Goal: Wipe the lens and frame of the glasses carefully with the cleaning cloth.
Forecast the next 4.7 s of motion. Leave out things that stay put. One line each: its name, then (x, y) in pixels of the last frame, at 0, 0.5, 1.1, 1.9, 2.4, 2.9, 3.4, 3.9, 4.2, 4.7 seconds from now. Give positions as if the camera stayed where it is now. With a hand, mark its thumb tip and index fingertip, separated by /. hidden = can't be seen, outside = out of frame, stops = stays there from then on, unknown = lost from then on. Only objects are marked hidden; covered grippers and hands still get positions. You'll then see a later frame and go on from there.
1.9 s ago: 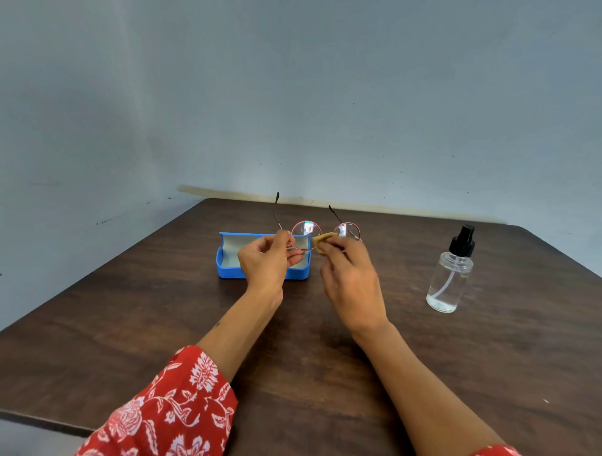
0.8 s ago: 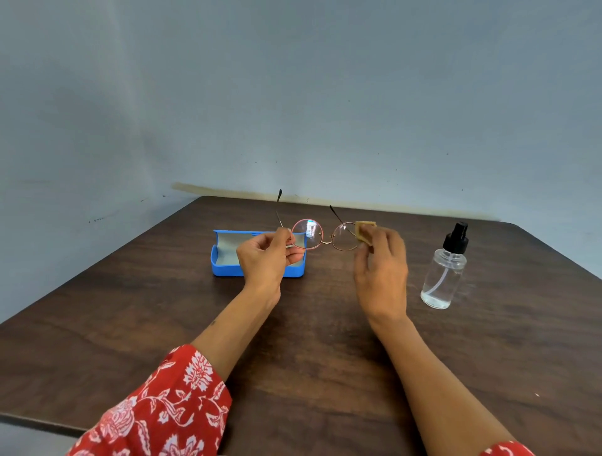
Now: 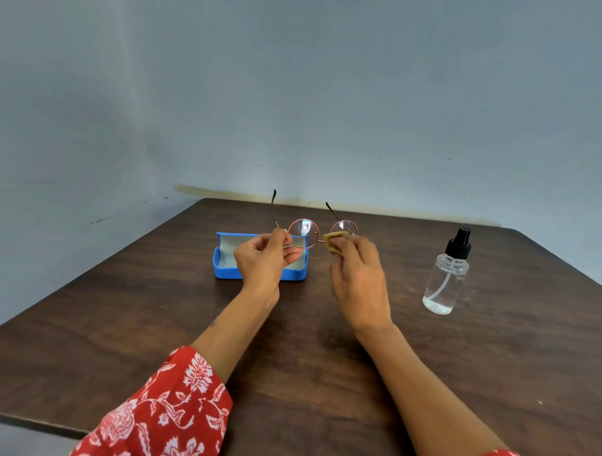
metal-framed eyeglasses: (322, 238) (323, 238) (325, 242) (328, 247) (328, 248) (327, 246) (327, 245) (331, 249) (325, 241) (329, 260)
yellow cleaning cloth: (334, 240) (333, 240) (359, 237) (355, 236) (351, 240) (358, 242) (361, 240) (365, 238) (331, 251) (364, 259)
left hand: (283, 232)/(287, 235) (284, 231)/(287, 235) (286, 235)/(290, 238) (291, 239)/(294, 241) (291, 241)/(295, 243) (289, 238)/(290, 240) (288, 236)/(293, 239) (292, 241)/(296, 243) (288, 231)/(289, 236) (294, 240)/(297, 240)
right hand: (340, 257)/(332, 241) (340, 256)/(332, 242) (361, 254)/(357, 237) (359, 253)/(352, 230) (354, 258)/(349, 241) (358, 256)/(354, 240) (363, 253)/(359, 239) (366, 253)/(365, 238) (334, 263)/(329, 253) (369, 261)/(367, 261)

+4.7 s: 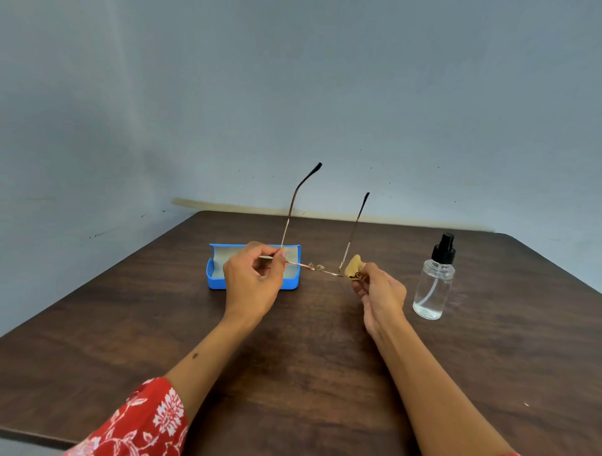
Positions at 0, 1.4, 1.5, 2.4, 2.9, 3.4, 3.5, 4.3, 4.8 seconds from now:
metal-framed eyeglasses: (318, 268) (320, 287) stops
yellow cleaning cloth: (354, 267) (357, 271) (361, 263) (366, 258) (363, 264) (359, 270) (358, 270) (370, 229) (369, 234)
left hand: (283, 250)/(285, 249) (288, 282)/(287, 278) (288, 283)/(287, 278) (287, 284)/(290, 280) stops
right hand: (359, 268)/(357, 268) (349, 271)/(355, 262) (354, 262)/(360, 254) (361, 258)/(365, 252) (356, 269)/(366, 255) (358, 273)/(360, 261) (353, 272)/(354, 262) (368, 226)/(371, 220) (365, 232)/(366, 228)

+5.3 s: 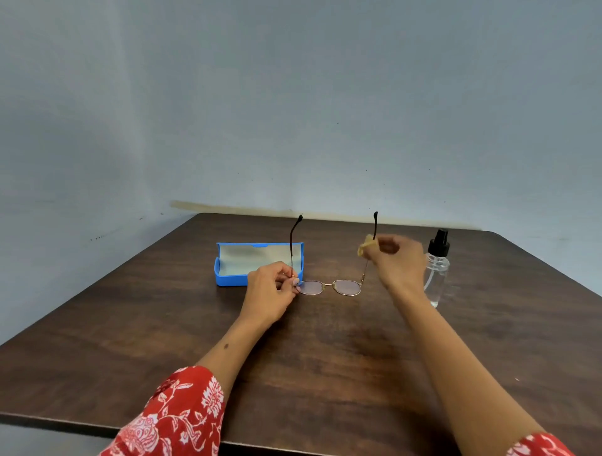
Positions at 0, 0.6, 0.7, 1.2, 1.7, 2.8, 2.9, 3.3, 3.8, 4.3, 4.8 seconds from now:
yellow cleaning cloth: (367, 245) (374, 230) (378, 214) (375, 223) (367, 243) (373, 211) (376, 203) (309, 258) (299, 241) (298, 235) (300, 227)
right hand: (366, 243)/(365, 243) (371, 228)/(373, 223) (374, 213)/(378, 205) (373, 222)/(375, 215) (365, 240)/(367, 238) (369, 212)/(372, 202) (374, 199)/(377, 194) (307, 255)/(308, 251) (297, 243)/(299, 235) (296, 234)/(299, 229) (298, 228)/(302, 224)

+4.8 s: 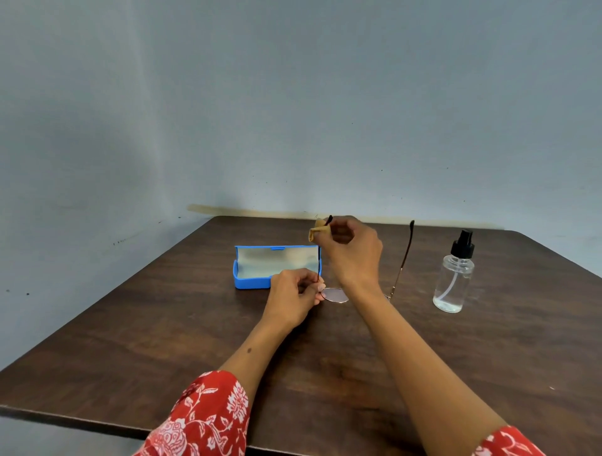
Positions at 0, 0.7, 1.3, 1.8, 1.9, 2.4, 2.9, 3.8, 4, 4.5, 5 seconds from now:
yellow cleaning cloth: (319, 230) (317, 262) (317, 246) (318, 239) (320, 227) (318, 228) (321, 223) (315, 248) (316, 233) (317, 232) (321, 225)
right hand: (317, 231)/(321, 227) (317, 259)/(319, 255) (315, 244)/(319, 244) (316, 237)/(320, 235) (318, 228)/(323, 223) (316, 230)/(322, 225) (318, 224)/(325, 218) (312, 248)/(317, 241) (314, 237)/(320, 231) (315, 235)/(320, 229) (317, 228)/(324, 221)

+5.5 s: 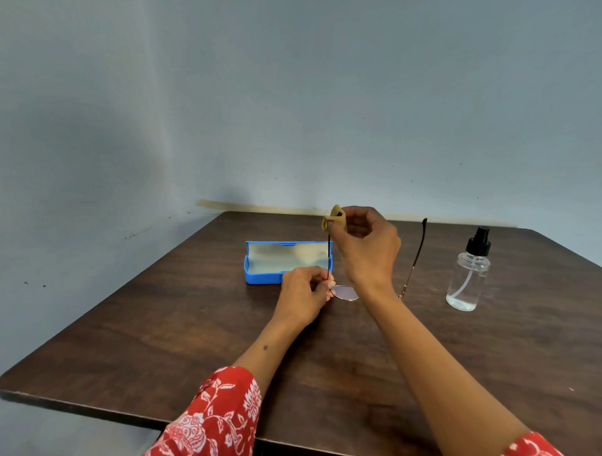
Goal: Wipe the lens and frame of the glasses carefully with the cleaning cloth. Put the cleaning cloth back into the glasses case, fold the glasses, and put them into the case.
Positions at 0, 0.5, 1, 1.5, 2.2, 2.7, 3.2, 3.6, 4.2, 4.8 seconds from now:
metal-framed eyeglasses: (362, 292) (363, 293) (363, 294) (363, 290) (363, 290) (365, 288) (405, 305) (423, 316) stops
yellow cleaning cloth: (334, 217) (332, 223) (327, 252) (332, 217) (333, 212) (413, 264) (454, 295) (471, 310) (464, 327) (359, 363)
left hand: (329, 280)/(334, 278) (328, 281)/(333, 280) (326, 280)/(333, 279) (329, 280)/(334, 279) (330, 280)/(334, 277) (328, 280)/(333, 278) (365, 293)/(367, 291) (388, 301)/(388, 296) (377, 305)/(370, 287) (346, 350)/(350, 339)
right hand: (331, 219)/(339, 214) (329, 226)/(336, 220) (326, 254)/(328, 248) (327, 219)/(337, 213) (332, 212)/(335, 205) (410, 265)/(412, 261) (450, 298)/(452, 291) (469, 313)/(470, 303) (456, 335)/(458, 318) (371, 353)/(355, 329)

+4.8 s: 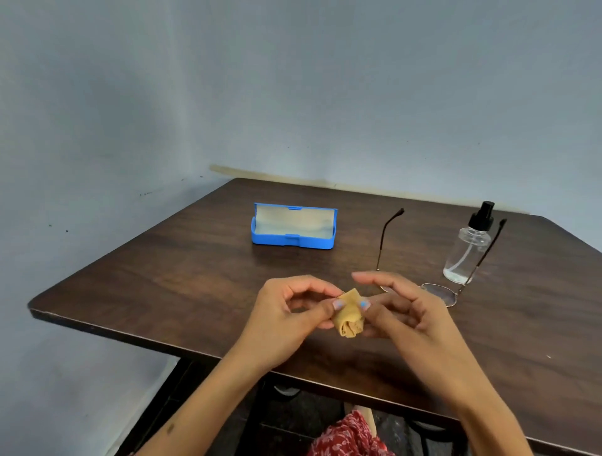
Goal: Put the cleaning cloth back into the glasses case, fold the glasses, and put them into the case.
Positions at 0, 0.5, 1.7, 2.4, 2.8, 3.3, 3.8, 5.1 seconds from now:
yellow cleaning cloth: (349, 314) (328, 318) (278, 225) (294, 228) (293, 232) stops
left hand: (339, 304)/(344, 295) (331, 302)/(328, 297) (249, 223)/(241, 222) (269, 221)/(262, 221) (265, 228)/(265, 227) (263, 230)/(258, 224) (269, 220)/(257, 220) (379, 271)/(372, 257)
right hand: (361, 305)/(348, 284) (339, 300)/(330, 290) (318, 215)/(317, 225) (329, 222)/(330, 224) (328, 228)/(328, 225) (332, 233)/(339, 226) (338, 221)/(354, 219) (478, 293)/(479, 278)

